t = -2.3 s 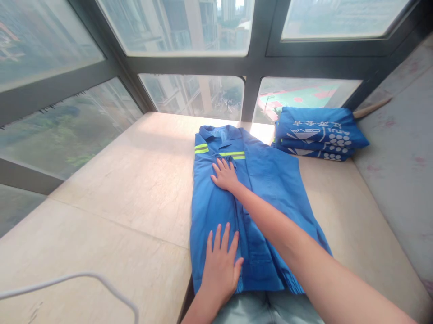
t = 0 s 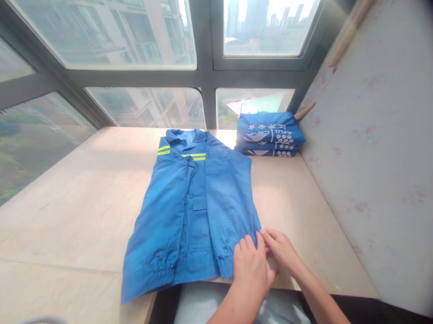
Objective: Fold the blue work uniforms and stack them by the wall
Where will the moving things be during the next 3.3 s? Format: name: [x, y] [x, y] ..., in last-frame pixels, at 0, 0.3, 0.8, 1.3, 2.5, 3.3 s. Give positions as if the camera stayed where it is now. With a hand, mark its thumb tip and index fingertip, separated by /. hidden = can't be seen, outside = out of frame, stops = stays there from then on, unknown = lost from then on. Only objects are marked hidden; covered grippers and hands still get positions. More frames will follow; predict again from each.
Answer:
blue work jacket with yellow stripes: [200, 205] [199, 205] [191, 202] [184, 202] [183, 202] [198, 202]
left hand: [273, 267]/[260, 235] [254, 258]/[256, 231] [220, 257]/[217, 231] [183, 262]/[186, 238] [197, 270]/[197, 261] [233, 238]/[227, 210]
right hand: [259, 229]/[257, 239] [256, 192]/[256, 201] [223, 151]/[223, 143] [210, 159]/[205, 156] [186, 158]/[190, 160] [239, 158]/[240, 159]

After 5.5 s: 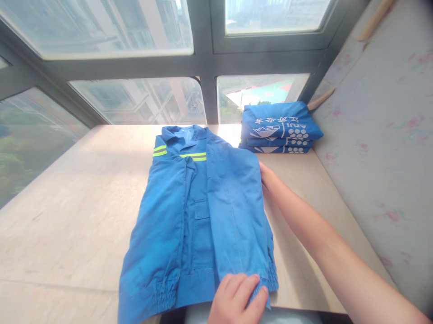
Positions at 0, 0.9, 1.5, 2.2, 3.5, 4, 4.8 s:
blue work jacket with yellow stripes: [203, 212] [203, 210] [202, 209] [190, 214] [210, 216] [213, 214] [211, 211]
left hand: [261, 298]/[267, 295] [277, 290]/[269, 267] [280, 280]/[277, 273] [196, 290]/[193, 266] [247, 239]/[243, 219] [221, 234]/[216, 211] [223, 237]/[227, 219]
right hand: [240, 161]/[237, 164] [247, 158]/[248, 157] [246, 156]/[244, 148] [201, 167]/[199, 162] [214, 174]/[210, 166] [206, 190]/[204, 178] [209, 184]/[206, 175]

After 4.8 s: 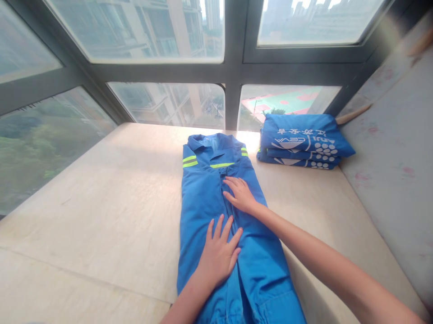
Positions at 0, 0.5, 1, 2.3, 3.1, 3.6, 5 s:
blue work jacket with yellow stripes: [227, 218] [227, 208] [227, 208] [229, 225] [232, 230] [231, 231] [233, 234]
left hand: [238, 248]/[243, 229] [239, 249]/[242, 228] [237, 248]/[242, 228] [234, 243]/[234, 225] outside/[241, 323] outside/[242, 319] outside/[251, 315]
right hand: [226, 190]/[223, 180] [236, 145]/[240, 143] [247, 141]/[244, 139] [250, 238]/[240, 226] outside/[255, 320] outside/[253, 316] outside/[238, 315]

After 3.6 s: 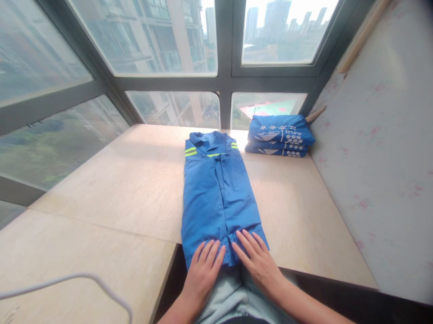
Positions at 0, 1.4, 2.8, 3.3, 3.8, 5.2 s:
blue work jacket with yellow stripes: [220, 195] [221, 196] [221, 183] [225, 187] stops
left hand: [220, 264]/[226, 249] [220, 269]/[230, 241] unknown
right hand: [244, 257]/[232, 245] [226, 252]/[223, 247] [222, 156]/[223, 160] [246, 158]/[241, 164] [244, 170]/[247, 172] [248, 164]/[251, 165]

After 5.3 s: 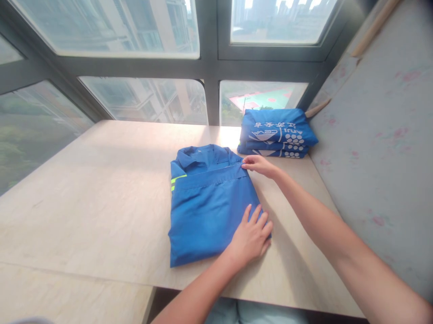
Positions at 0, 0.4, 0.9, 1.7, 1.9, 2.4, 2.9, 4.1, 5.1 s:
blue work jacket with yellow stripes: [214, 202] [214, 203] [214, 201] [218, 214] [217, 211] [220, 220] [220, 217] [217, 226] [217, 227]
left hand: [272, 239]/[271, 223] [265, 233]/[264, 217] [206, 205]/[199, 188] [181, 229]/[184, 225] [188, 215]/[187, 209] [184, 253]/[188, 243] [182, 238]/[185, 229] [193, 259]/[192, 238] [194, 267]/[193, 236]
right hand: [240, 168]/[243, 168] [243, 164]/[236, 161] [229, 196]/[226, 183] [252, 205]/[250, 203] [245, 199]/[243, 198] [262, 227]/[256, 224] [261, 216]/[255, 212] [250, 243]/[243, 221] [247, 244]/[240, 219]

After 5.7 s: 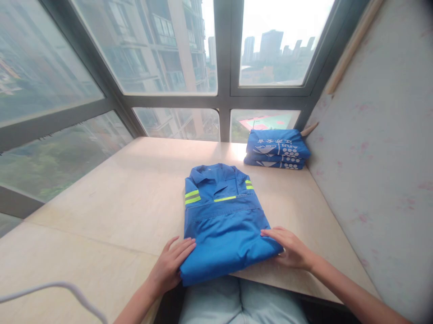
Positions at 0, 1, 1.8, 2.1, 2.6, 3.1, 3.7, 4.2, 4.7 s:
blue work jacket with yellow stripes: [227, 225] [220, 199] [219, 202] [218, 204] [223, 218] [232, 235] [235, 236] [267, 172] [276, 139]
left hand: [181, 264]/[196, 245] [189, 186]/[190, 188] [204, 188]/[201, 176] [209, 192]/[205, 181] [192, 206]/[188, 203] [197, 228]/[197, 235] [203, 229]/[202, 227] [226, 168]/[224, 162] unknown
right hand: [276, 254]/[260, 233] [246, 181]/[247, 181] [228, 186]/[226, 174] [223, 190]/[227, 179] [243, 197]/[249, 187] [278, 226]/[280, 228] [281, 229]/[282, 226] [317, 170]/[322, 163] unknown

